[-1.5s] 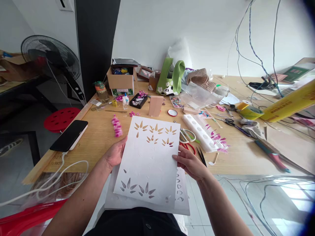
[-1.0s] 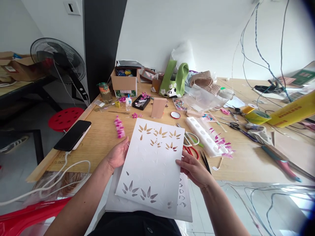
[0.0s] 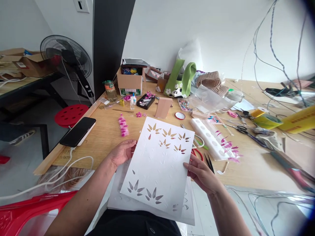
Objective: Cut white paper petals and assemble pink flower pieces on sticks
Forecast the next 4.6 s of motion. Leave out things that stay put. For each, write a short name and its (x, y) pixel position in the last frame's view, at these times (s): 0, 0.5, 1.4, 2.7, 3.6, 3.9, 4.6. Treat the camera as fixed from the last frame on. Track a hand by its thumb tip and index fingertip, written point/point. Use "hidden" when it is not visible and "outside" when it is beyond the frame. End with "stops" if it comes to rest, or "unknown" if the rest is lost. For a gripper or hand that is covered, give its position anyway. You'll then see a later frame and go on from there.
white paper sheet with petal cutouts: (159, 165) (159, 165) (158, 165) (153, 169) stops
left hand: (137, 142)/(138, 144) (137, 145)/(138, 145) (134, 136)/(140, 136) (145, 144)/(142, 141) (143, 142)/(141, 143) stops
right hand: (184, 163)/(179, 153) (184, 163)/(180, 153) (184, 163)/(178, 151) (190, 155)/(191, 149) (148, 145)/(145, 146) stops

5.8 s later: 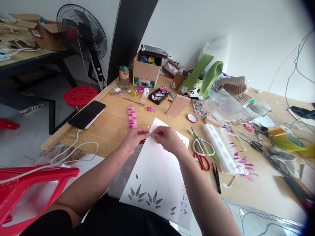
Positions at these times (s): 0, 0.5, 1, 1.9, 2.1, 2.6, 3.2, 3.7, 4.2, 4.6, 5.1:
left hand: (155, 134)/(151, 134) (155, 136)/(152, 135) (154, 136)/(151, 135) (152, 136)/(150, 135) (152, 137)/(150, 136) (153, 136)/(150, 136) (152, 136)/(149, 135) (152, 136)/(150, 136) (154, 138)/(151, 136) (151, 138)/(148, 136) (145, 139)/(143, 137)
right hand: (153, 135)/(153, 137) (154, 137)/(154, 139) (155, 139)/(154, 140) (156, 139)/(155, 140) (156, 139)/(154, 142) (155, 139)/(153, 142) (156, 139)/(154, 142) (155, 139)/(153, 142) (155, 139)/(150, 143) (162, 130)/(162, 131) (176, 131)/(176, 132)

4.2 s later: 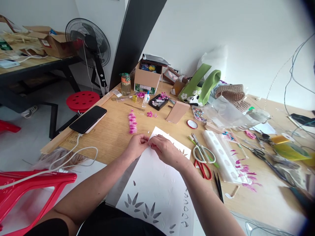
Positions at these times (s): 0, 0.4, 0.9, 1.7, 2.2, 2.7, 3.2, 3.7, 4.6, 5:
left hand: (154, 144)/(151, 142) (150, 144)/(148, 142) (145, 145)/(143, 143) (145, 146)/(144, 143) (152, 149)/(151, 146) (152, 148)/(152, 144) (152, 148)/(154, 143) (154, 148)/(154, 145) (156, 148)/(155, 144) (156, 147)/(155, 142)
right hand: (155, 145)/(150, 149) (162, 137)/(162, 137) (176, 137)/(177, 138) (172, 140)/(170, 138) (172, 138)/(169, 139) (155, 151)/(151, 153) (156, 153)/(152, 156) (153, 153)/(152, 156) (155, 153)/(154, 157) (155, 153)/(155, 157)

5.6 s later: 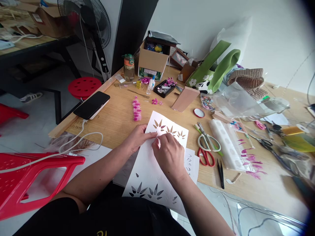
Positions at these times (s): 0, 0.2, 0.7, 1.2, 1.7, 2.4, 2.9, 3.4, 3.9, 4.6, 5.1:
white paper sheet with petal cutouts: (158, 160) (159, 160) (159, 160) (159, 161) (159, 161) (158, 160) (156, 156) (145, 153) stops
small white paper petal: hidden hidden hidden hidden hidden (158, 139) (191, 127) (183, 129) stops
left hand: (161, 134)/(159, 130) (160, 133)/(159, 129) (160, 133)/(158, 132) (160, 134)/(157, 136) (158, 134)/(155, 139) (157, 134)/(157, 136) (151, 129)/(149, 129) (131, 125)/(133, 122) stops
right hand: (159, 139)/(160, 144) (157, 138)/(158, 140) (159, 139)/(158, 142) (160, 140)/(159, 146) (161, 142)/(159, 147) (162, 140)/(162, 145) (194, 125)/(191, 129) (186, 132)/(183, 136) (188, 133)/(182, 133) (184, 132)/(181, 131) (185, 131)/(182, 131)

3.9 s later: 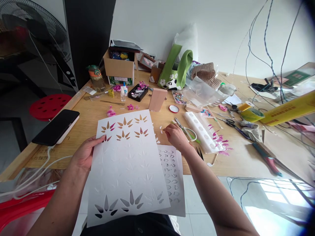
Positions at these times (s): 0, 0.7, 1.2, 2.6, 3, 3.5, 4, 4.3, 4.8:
white paper sheet with petal cutouts: (127, 164) (128, 164) (127, 163) (142, 158) (142, 151) (141, 151) (140, 148) (139, 147) (133, 141)
left hand: (106, 140)/(108, 135) (108, 139)/(110, 135) (107, 139)/(109, 135) (123, 135)/(124, 138) (126, 139)/(129, 138) (114, 132)/(123, 131) (117, 136)/(124, 136) (118, 140)/(125, 139) (119, 149)/(122, 142)
right hand: (166, 131)/(162, 133) (163, 130)/(160, 131) (164, 130)/(161, 131) (168, 163)/(167, 156) (168, 161)/(167, 154) (166, 161)/(165, 155) (165, 161)/(164, 155) (164, 159)/(163, 153) (160, 165)/(157, 164)

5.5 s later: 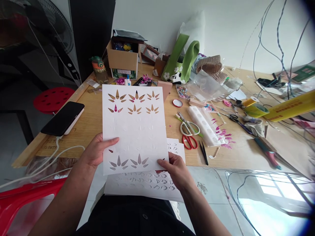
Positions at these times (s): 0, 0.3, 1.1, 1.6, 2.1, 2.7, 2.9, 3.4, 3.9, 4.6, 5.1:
white paper sheet with petal cutouts: (135, 128) (134, 129) (136, 127) (136, 128) (136, 128) (138, 133) (138, 133) (135, 132) (124, 130) (123, 132) (150, 149)
left hand: (120, 139)/(121, 131) (120, 139)/(121, 133) (120, 140)/(121, 132) (120, 140)/(122, 132) (120, 140)/(122, 133) (119, 140)/(121, 133) (120, 141)/(121, 132) (117, 141)/(119, 133) (109, 141)/(109, 134) (109, 141)/(109, 134) (135, 151)/(139, 145)
right hand: (157, 160)/(156, 161) (155, 160)/(156, 163) (156, 164)/(157, 167) (157, 163)/(160, 168) (167, 161)/(163, 167) (173, 158)/(159, 165) (169, 158)/(160, 166) (160, 176)/(158, 175) (170, 133)/(168, 136) (183, 132)/(182, 136) (178, 154)/(173, 149)

